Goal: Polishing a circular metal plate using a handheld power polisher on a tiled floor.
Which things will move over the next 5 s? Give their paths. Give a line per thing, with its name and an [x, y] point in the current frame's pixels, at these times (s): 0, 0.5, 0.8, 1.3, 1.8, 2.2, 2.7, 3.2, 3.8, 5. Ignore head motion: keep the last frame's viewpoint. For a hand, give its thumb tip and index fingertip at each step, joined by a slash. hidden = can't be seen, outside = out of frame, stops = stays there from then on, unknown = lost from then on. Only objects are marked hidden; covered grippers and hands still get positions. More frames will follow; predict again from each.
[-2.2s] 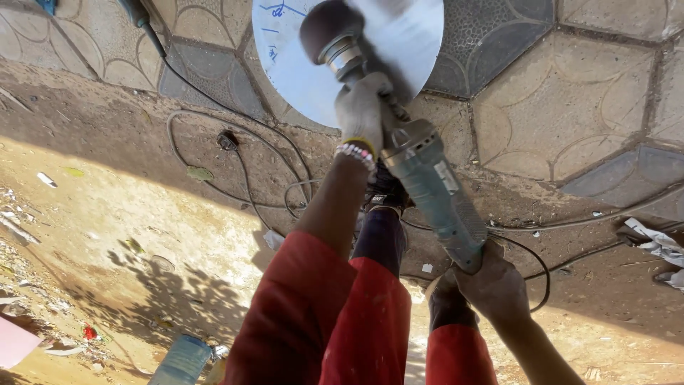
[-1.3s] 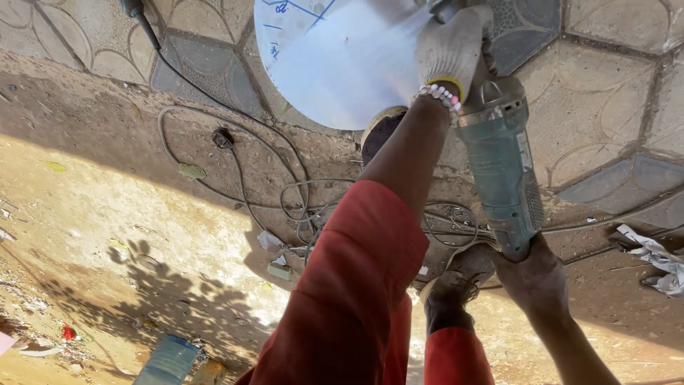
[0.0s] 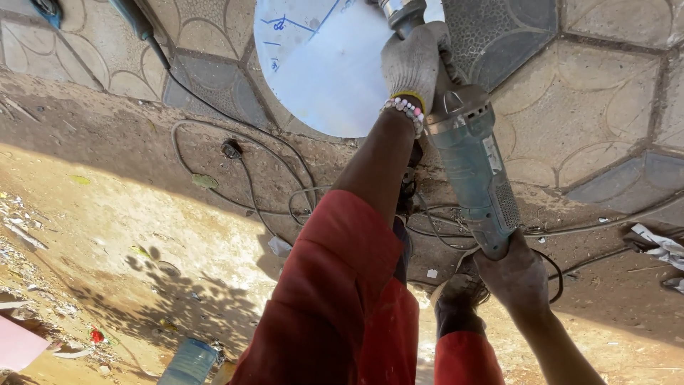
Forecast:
teal handheld power polisher: [460, 120] [353, 164] [362, 159] [477, 111] [344, 162] [419, 129] [432, 122] [358, 158] [461, 113] [447, 102]
left hand: [439, 44]/[439, 47] [317, 116]/[310, 120] [323, 115]/[320, 117] [450, 30]/[453, 29] [309, 118]/[304, 117] [382, 59]/[377, 57] [401, 48]/[395, 48] [322, 113]/[308, 115] [434, 24]/[437, 25] [412, 26]/[404, 28]
right hand: [482, 255]/[499, 242] [425, 263]/[443, 244] [433, 260]/[456, 245] [495, 253]/[516, 240] [428, 260]/[437, 239] [472, 251]/[492, 231] [477, 250]/[496, 233] [431, 259]/[448, 243] [484, 249]/[503, 234] [488, 226]/[512, 206]

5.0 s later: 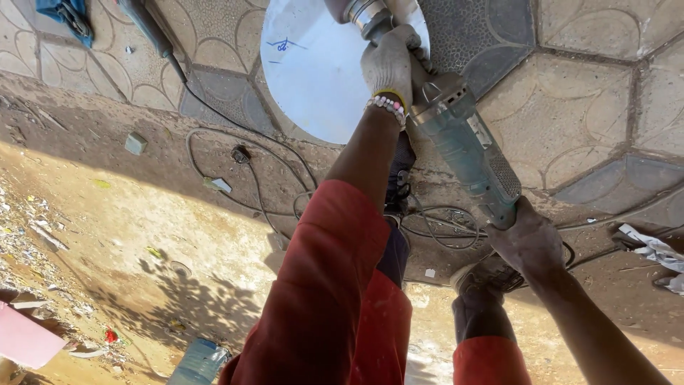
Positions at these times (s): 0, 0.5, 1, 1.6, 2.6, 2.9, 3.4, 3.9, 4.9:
teal handheld power polisher: [441, 107] [375, 134] [454, 105] [449, 100] [376, 130] [447, 88] [354, 136] [449, 93] [422, 95]
left hand: [406, 39]/[400, 40] [338, 88]/[338, 87] [419, 30]/[413, 35] [414, 17]/[408, 24] [332, 87]/[327, 85] [399, 23]/[401, 25] [312, 99]/[309, 99] [408, 15]/[407, 22] [382, 26]/[382, 30]
right hand: [484, 224]/[507, 205] [452, 234]/[462, 213] [494, 229]/[510, 213] [484, 225]/[502, 207] [461, 225]/[477, 204] [498, 217]/[520, 199] [441, 229]/[456, 205] [491, 222]/[511, 203] [477, 214]/[496, 193]

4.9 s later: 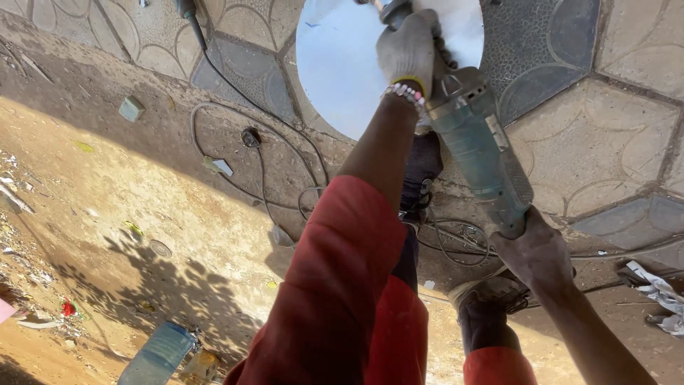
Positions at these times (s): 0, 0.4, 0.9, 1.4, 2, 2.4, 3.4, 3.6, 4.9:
teal handheld power polisher: [457, 103] [445, 108] [399, 120] [445, 97] [431, 98] [403, 94] [385, 107] [421, 88] [438, 106]
left hand: [430, 25]/[428, 29] [413, 34]/[408, 39] [364, 61]/[358, 59] [411, 11]/[407, 26] [398, 25]/[394, 26] [365, 29]/[365, 31] [349, 57]/[345, 58] [379, 24]/[379, 31] [439, 18]/[436, 19]
right hand: [492, 232]/[512, 213] [485, 236]/[507, 213] [462, 238]/[478, 217] [482, 229]/[501, 208] [472, 233]/[490, 211] [473, 222]/[490, 201] [475, 218]/[488, 190] [486, 216]/[506, 190] [436, 240]/[451, 226]

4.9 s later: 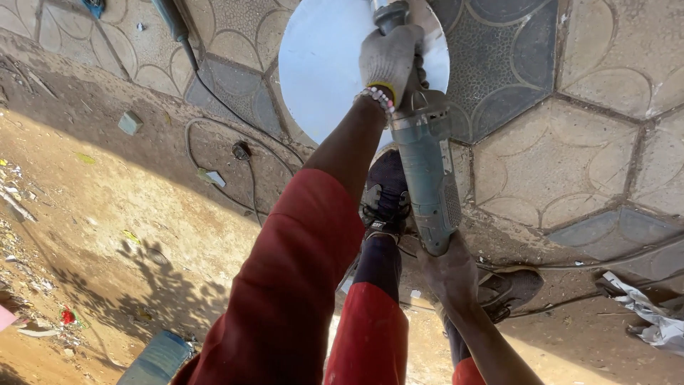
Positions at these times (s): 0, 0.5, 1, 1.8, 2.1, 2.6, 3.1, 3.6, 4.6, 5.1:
teal handheld power polisher: [417, 122] [370, 123] [381, 115] [389, 132] [395, 124] [380, 154] [441, 98] [367, 122] [369, 139] [440, 109]
left hand: [412, 42]/[411, 42] [332, 79]/[326, 81] [337, 80]/[335, 76] [342, 103]/[337, 100] [349, 89]/[345, 89] [339, 125]/[334, 121] [404, 24]/[401, 33] [329, 73]/[327, 72] [334, 96]/[333, 96] [402, 40]/[401, 44]
right hand: [420, 250]/[435, 236] [461, 222]/[472, 196] [490, 203]/[500, 181] [511, 207]/[514, 187] [507, 214]/[518, 192] [492, 230]/[501, 212] [488, 232]/[505, 210] [451, 235]/[465, 205] [451, 245]/[463, 227] [481, 245]/[506, 224]

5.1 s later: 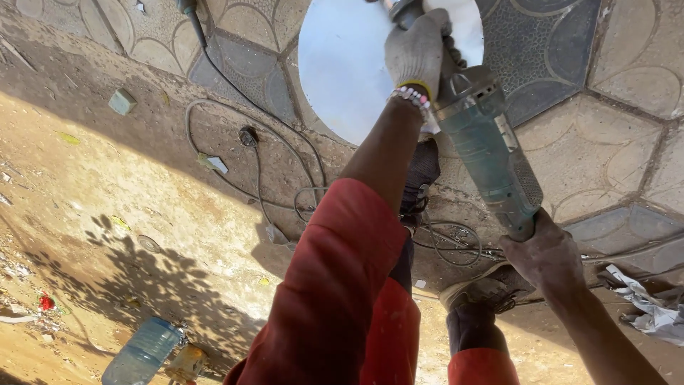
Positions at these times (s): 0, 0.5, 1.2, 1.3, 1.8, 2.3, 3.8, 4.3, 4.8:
teal handheld power polisher: [468, 103] [391, 133] [391, 136] [381, 140] [494, 112] [376, 148] [477, 129] [409, 151] [462, 143]
left hand: [439, 28]/[437, 32] [358, 82]/[351, 77] [362, 79]/[356, 77] [349, 89]/[348, 90] [475, 29]/[463, 40] [343, 104]/[339, 100] [454, 59]/[447, 61] [378, 99]/[372, 94] [439, 75]/[429, 75]
right hand: [499, 240]/[522, 219] [457, 249]/[472, 221] [450, 252]/[465, 227] [446, 249]/[457, 229] [513, 245]/[529, 230] [445, 256]/[457, 232] [507, 260]/[526, 238] [473, 262]/[487, 240] [493, 264]/[514, 244]

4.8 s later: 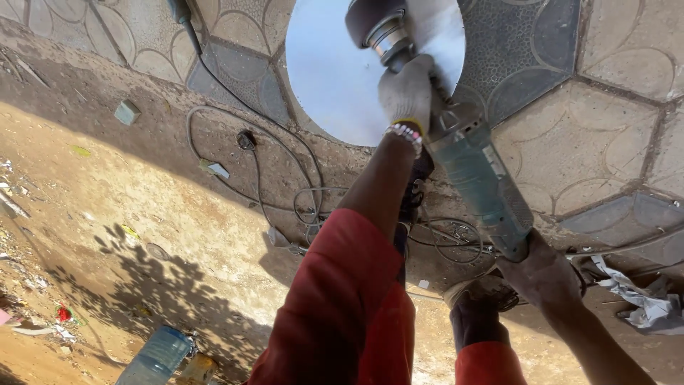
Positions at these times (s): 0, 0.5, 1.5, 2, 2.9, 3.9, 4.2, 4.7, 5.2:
teal handheld power polisher: [456, 135] [417, 144] [423, 137] [443, 102] [400, 99] [374, 98] [418, 87] [370, 127] [408, 74]
left hand: [428, 67]/[420, 68] [390, 95]/[382, 92] [394, 79]/[386, 77] [434, 10]/[421, 19] [389, 16]/[394, 11] [355, 23]/[356, 23] [401, 2]/[403, 8] [327, 86]/[322, 83] [369, 6]/[371, 10]
right hand: [495, 258]/[517, 237] [488, 255]/[503, 233] [478, 256]/[496, 232] [456, 245]/[476, 225] [403, 237]/[422, 225] [406, 243]/[423, 221] [439, 243]/[458, 230] [474, 234]/[502, 217] [479, 216]/[505, 194]

